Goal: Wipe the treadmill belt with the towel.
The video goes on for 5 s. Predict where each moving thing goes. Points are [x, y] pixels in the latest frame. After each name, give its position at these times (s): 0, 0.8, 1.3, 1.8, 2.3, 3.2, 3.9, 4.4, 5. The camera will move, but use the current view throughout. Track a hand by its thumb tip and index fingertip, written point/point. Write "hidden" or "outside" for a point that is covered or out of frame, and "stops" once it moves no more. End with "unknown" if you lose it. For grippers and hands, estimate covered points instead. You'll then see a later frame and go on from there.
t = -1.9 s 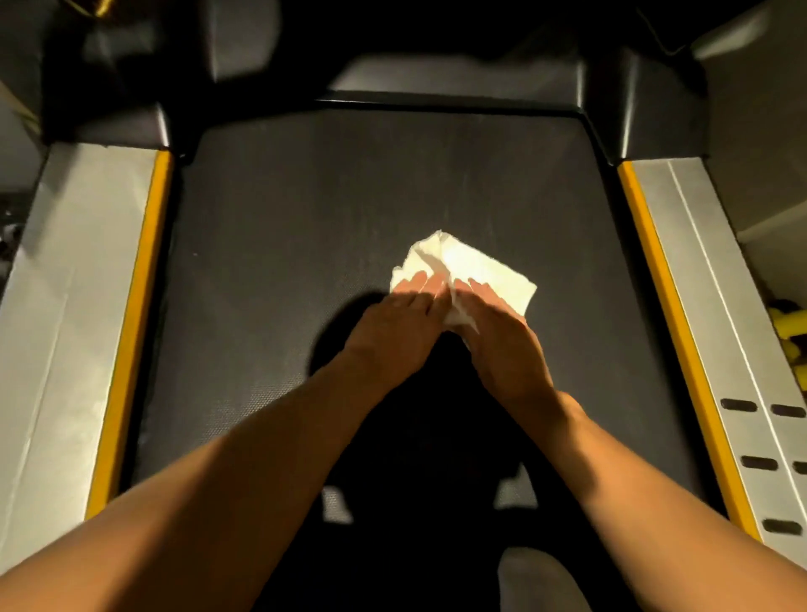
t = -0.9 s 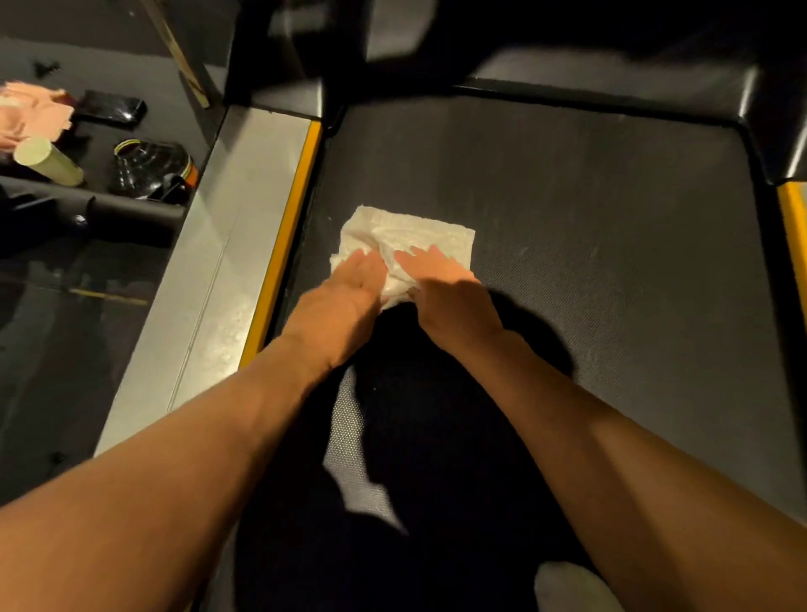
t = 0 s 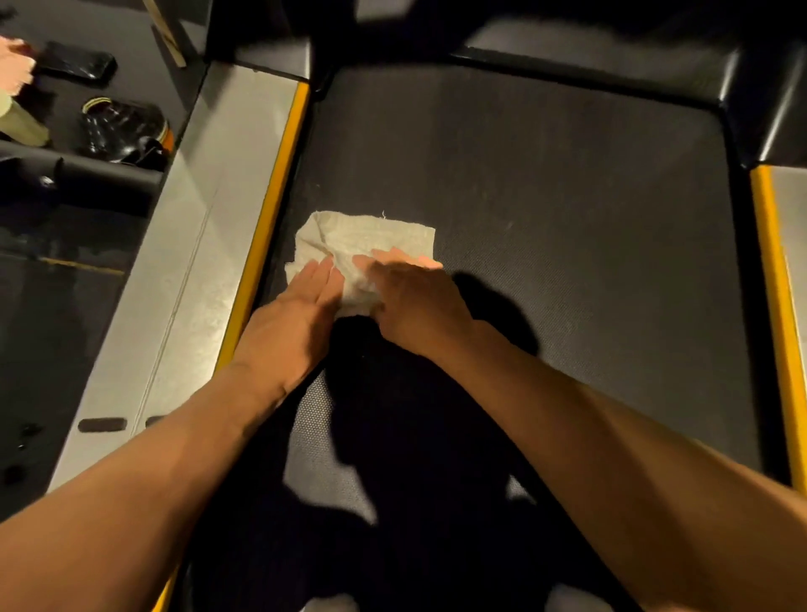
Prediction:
white towel: [361, 256] [374, 268] [430, 288] [492, 289] [565, 317] [646, 345] [724, 356] [695, 365] [548, 367]
left hand: [323, 319]/[342, 268] [360, 326]/[361, 295] [409, 336]/[420, 317] [474, 336]/[479, 304] [537, 351]/[548, 323] [613, 381]/[636, 343] [552, 367]/[575, 326] [475, 349]/[480, 302] [347, 350]/[345, 319]
right hand: [363, 304]/[347, 248] [398, 312]/[377, 274] [451, 333]/[438, 297] [505, 340]/[495, 329] [581, 355]/[566, 330] [669, 383]/[641, 374] [708, 358]/[723, 328] [645, 354]/[648, 337] [524, 385]/[514, 360]

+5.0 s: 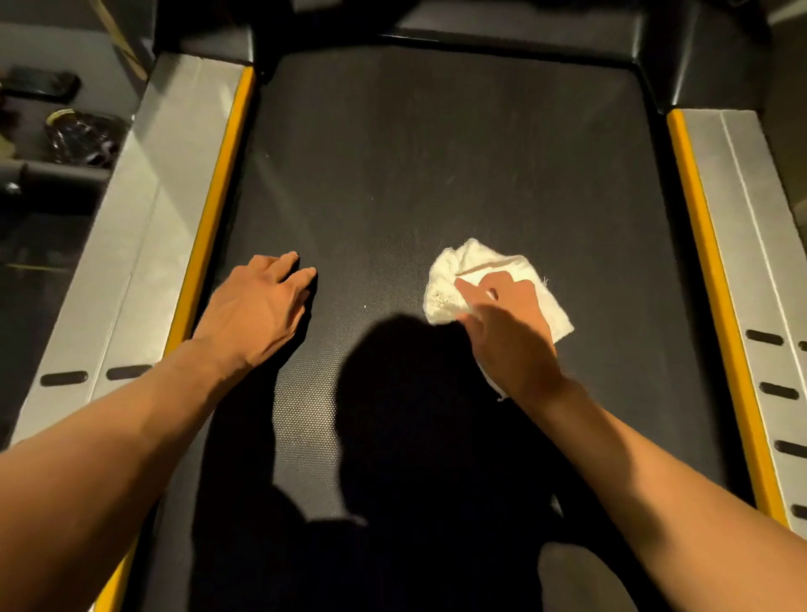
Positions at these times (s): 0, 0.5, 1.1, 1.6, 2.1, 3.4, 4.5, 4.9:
white towel: [492, 297] [424, 292] [367, 338] [336, 320] [307, 324] [324, 365] [406, 354] [461, 365]
left hand: [300, 296]/[298, 271] [236, 307]/[230, 277] [187, 339]/[205, 289] [158, 366]/[155, 332] [146, 403]/[144, 349] [157, 401]/[146, 364] [167, 387]/[169, 348] [300, 418]/[292, 380]
right hand: [472, 316]/[461, 295] [403, 316]/[395, 288] [355, 360]/[339, 346] [327, 359]/[301, 335] [263, 353]/[268, 299] [277, 379]/[290, 343] [368, 361]/[381, 335] [422, 366]/[433, 333]

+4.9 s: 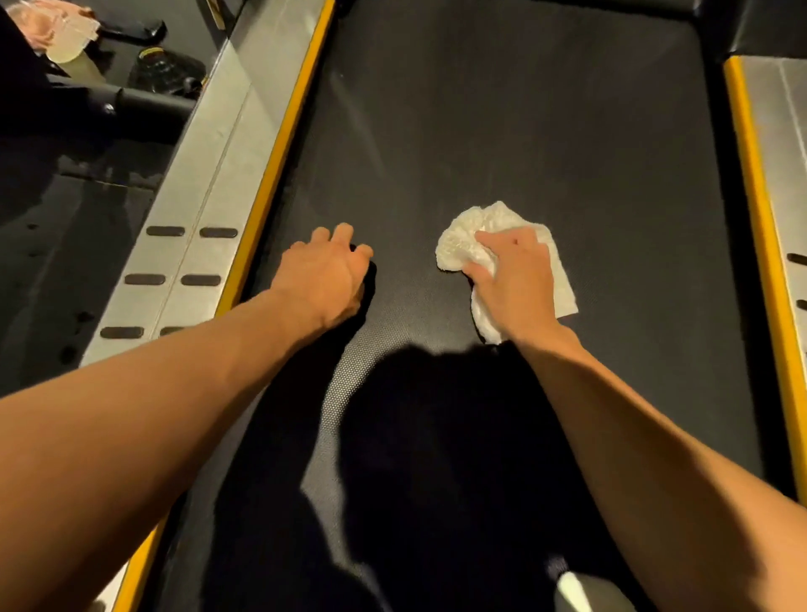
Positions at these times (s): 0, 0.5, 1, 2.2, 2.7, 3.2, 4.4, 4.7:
white towel: [504, 262] [565, 274] [595, 289] [601, 313] [644, 307] [691, 327] [652, 413] [619, 386]
left hand: [359, 285]/[353, 255] [430, 341]/[454, 241] [468, 351]/[478, 255] [467, 353]/[494, 247] [465, 352]/[493, 249] [464, 351]/[494, 254] [455, 386]/[460, 285] [451, 399]/[459, 308]
right hand: [468, 259]/[479, 234] [524, 270]/[534, 253] [558, 285]/[571, 259] [564, 306]/[576, 281] [604, 307]/[620, 283] [655, 316]/[679, 298] [610, 398]/[631, 374] [570, 380]/[593, 350]

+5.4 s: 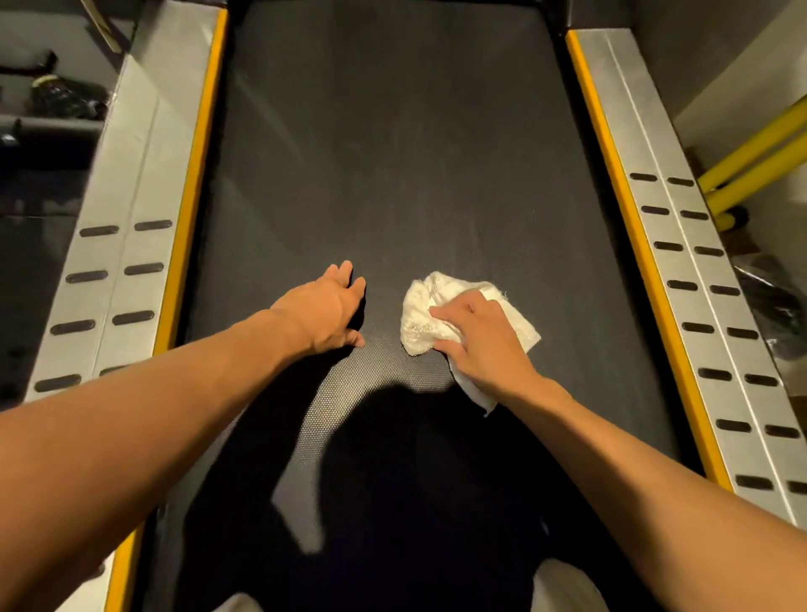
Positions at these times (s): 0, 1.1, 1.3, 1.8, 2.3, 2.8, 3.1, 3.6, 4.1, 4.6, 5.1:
white towel: [464, 328] [359, 330] [340, 304] [311, 309] [294, 317] [282, 331] [247, 330] [242, 363] [254, 361] [260, 376] [285, 391]
left hand: [365, 340]/[356, 282] [262, 352]/[243, 274] [225, 343]/[208, 273] [169, 332]/[188, 271] [172, 328]/[189, 274] [172, 327]/[191, 275] [188, 331]/[193, 280] [157, 390]/[144, 363] [160, 400]/[152, 352] [150, 399]/[147, 352] [237, 436]/[229, 420]
right hand: [434, 339]/[432, 309] [337, 342]/[323, 321] [308, 317]/[302, 306] [283, 326]/[271, 301] [268, 327]/[253, 310] [267, 347]/[242, 329] [234, 357]/[205, 345] [209, 389]/[188, 364] [218, 376]/[215, 341] [220, 402]/[218, 358] [265, 422]/[255, 387]

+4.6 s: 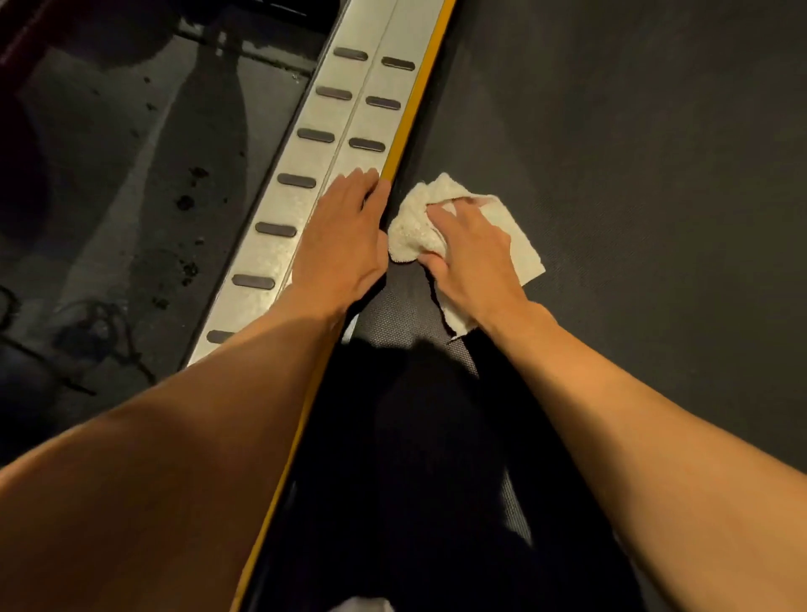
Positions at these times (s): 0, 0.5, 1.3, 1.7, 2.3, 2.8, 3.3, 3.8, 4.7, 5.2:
white towel: [462, 242] [488, 261] [626, 329] [666, 334] [757, 355] [789, 367] outside outside outside [705, 444]
left hand: [368, 225]/[373, 182] [443, 283]/[423, 272] [584, 330]/[579, 309] [621, 349]/[620, 326] [694, 361]/[706, 337] [726, 362]/[732, 347] [754, 391]/[790, 362] [763, 400]/[796, 372] [643, 359]/[677, 330] [545, 363]/[571, 331]
right hand: [419, 254]/[426, 212] [456, 286]/[456, 250] [591, 347]/[592, 302] [640, 361]/[644, 319] [719, 373]/[728, 335] [748, 391]/[756, 349] [789, 416]/[783, 372] [803, 419]/[806, 373] [764, 452]/[790, 409] [647, 428]/[672, 408]

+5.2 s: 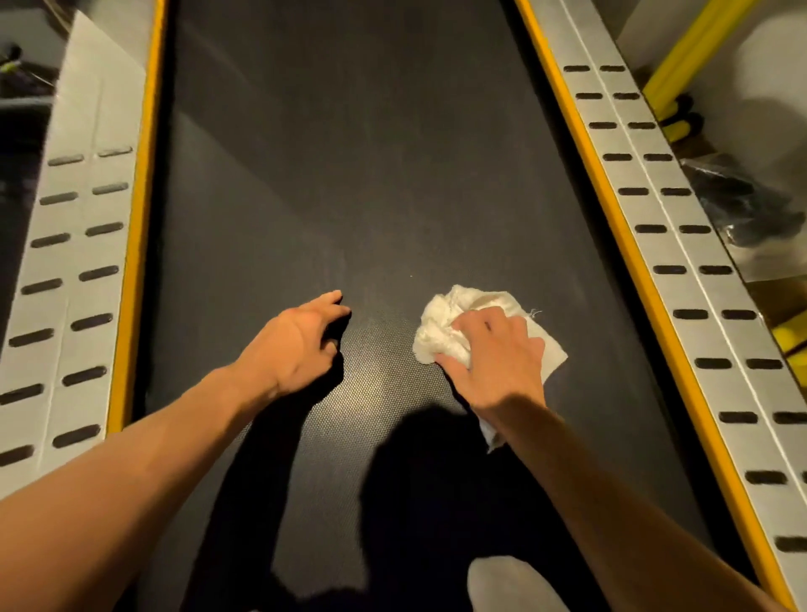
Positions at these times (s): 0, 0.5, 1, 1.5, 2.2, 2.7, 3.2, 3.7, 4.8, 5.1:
white towel: [485, 343] [401, 367] [332, 374] [262, 382] [243, 433] [215, 435] [258, 445] [302, 441] [472, 388] [481, 400]
left hand: [330, 340]/[349, 303] [280, 381]/[284, 321] [211, 428]/[201, 359] [228, 433]/[221, 390] [184, 505]/[177, 502] [187, 509]/[181, 488] [226, 535]/[227, 511] [280, 512]/[282, 471] [444, 417]/[444, 392] [461, 435]/[463, 409]
right hand: [438, 353]/[455, 327] [353, 391]/[363, 354] [288, 417]/[289, 376] [238, 436]/[227, 399] [239, 490]/[218, 446] [269, 480]/[221, 444] [283, 482]/[258, 450] [340, 484]/[304, 442] [465, 423]/[458, 374] [486, 447]/[468, 392]

